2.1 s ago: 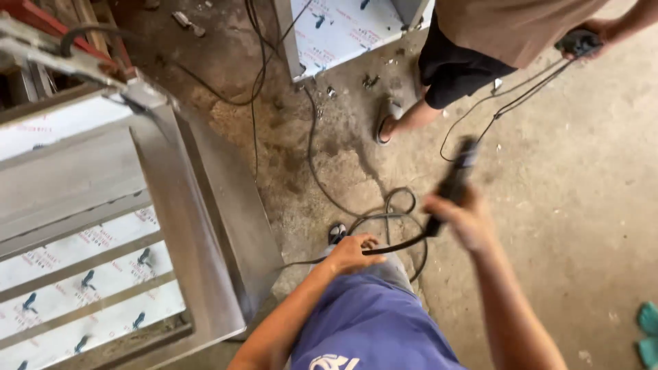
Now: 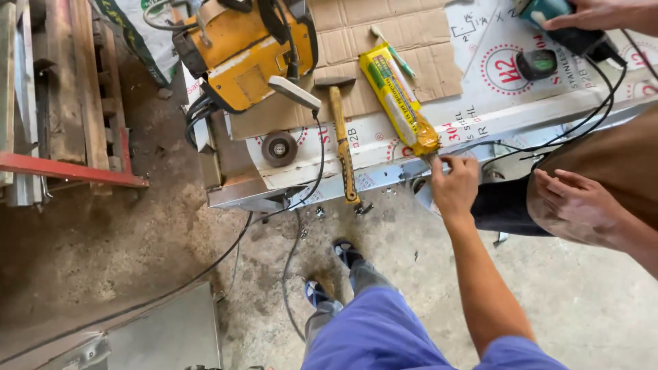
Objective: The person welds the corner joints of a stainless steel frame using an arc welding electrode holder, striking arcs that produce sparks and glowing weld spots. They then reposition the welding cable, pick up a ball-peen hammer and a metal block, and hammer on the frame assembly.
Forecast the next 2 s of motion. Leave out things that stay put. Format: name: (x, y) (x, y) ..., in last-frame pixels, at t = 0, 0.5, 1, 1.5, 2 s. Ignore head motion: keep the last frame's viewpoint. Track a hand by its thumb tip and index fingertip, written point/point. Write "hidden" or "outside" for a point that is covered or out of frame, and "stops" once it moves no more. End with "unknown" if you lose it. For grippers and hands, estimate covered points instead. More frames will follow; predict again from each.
thin welding rod: (429, 161) (442, 198) outside outside outside
thick black welding cable: hidden (283, 290) (262, 329) outside outside
right hand: (437, 161)/(442, 159) (446, 233)/(450, 231) outside outside outside

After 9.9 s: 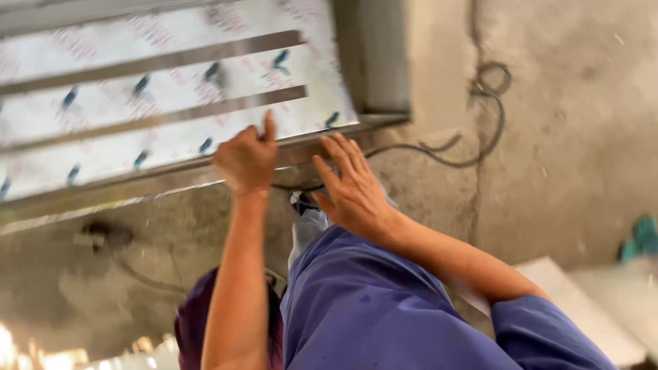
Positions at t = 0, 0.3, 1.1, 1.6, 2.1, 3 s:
stainless steel frame: (216, 92) (276, 90) (257, 104) (307, 43) (250, 52) (203, 42)
left hand: (269, 113)/(259, 145) (297, 139)/(264, 148) (417, 102)/(407, 108) (435, 95)/(415, 114) (425, 81)/(404, 116) (376, 128)/(359, 132)
right hand: (315, 197)/(316, 154) (340, 248)/(346, 229) (382, 231)/(386, 209) (408, 189)/(412, 171) (388, 180)/(399, 164) (415, 127)/(427, 103)

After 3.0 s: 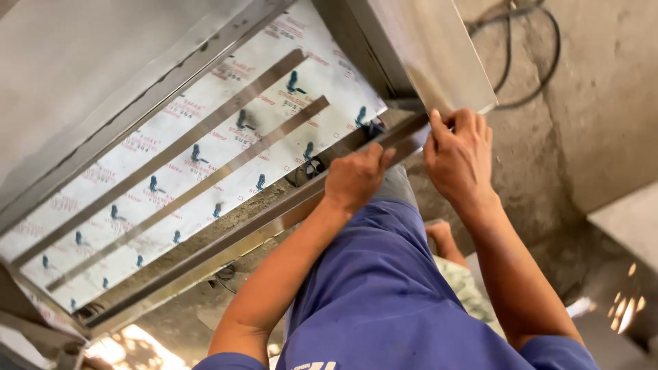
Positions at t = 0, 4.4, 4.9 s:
stainless steel frame: (216, 144) (54, 269) (54, 269)
left hand: (389, 150)/(374, 158) (51, 354)/(9, 354) outside

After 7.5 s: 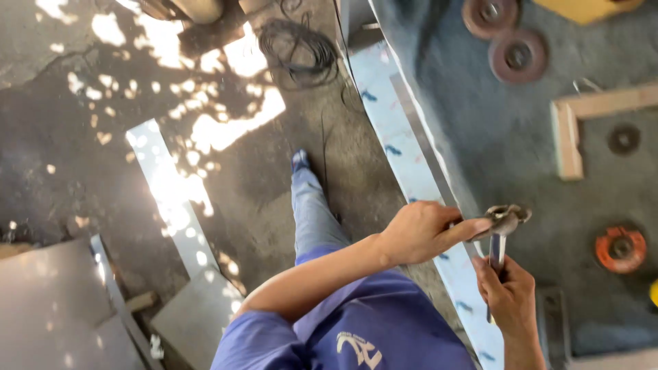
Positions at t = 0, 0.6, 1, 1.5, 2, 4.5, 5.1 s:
ball-peen hammer: (499, 242) (326, 114) outside (251, 51) outside outside outside
thin black power cord: (298, 51) (298, 51) (298, 51) outside outside hidden hidden
left hand: (480, 231)/(451, 240) outside outside outside outside unknown
right hand: (480, 265)/(480, 276) (345, 149)/(358, 153) (298, 49)/(306, 65) (236, 65)/(235, 76) (207, 4)/(212, 19) outside outside

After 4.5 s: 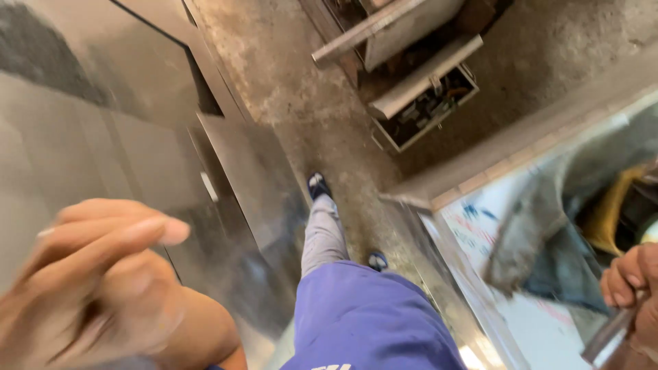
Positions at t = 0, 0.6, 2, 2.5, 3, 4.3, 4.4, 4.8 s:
ball-peen hammer: (620, 324) (394, 8) outside outside outside (284, 247) (292, 270) outside
rusty I-beam metal block: hidden hidden outside outside outside (366, 116) (375, 155) (501, 317)
left hand: (135, 184)/(128, 173) (194, 17)/(183, 4) outside outside outside (338, 85)/(388, 107) (350, 124)/(405, 149) (477, 280)/(550, 306)
right hand: (652, 254)/(649, 291) (386, 13)/(389, 27) outside outside outside (290, 239)/(272, 235) (297, 263)/(281, 260) outside

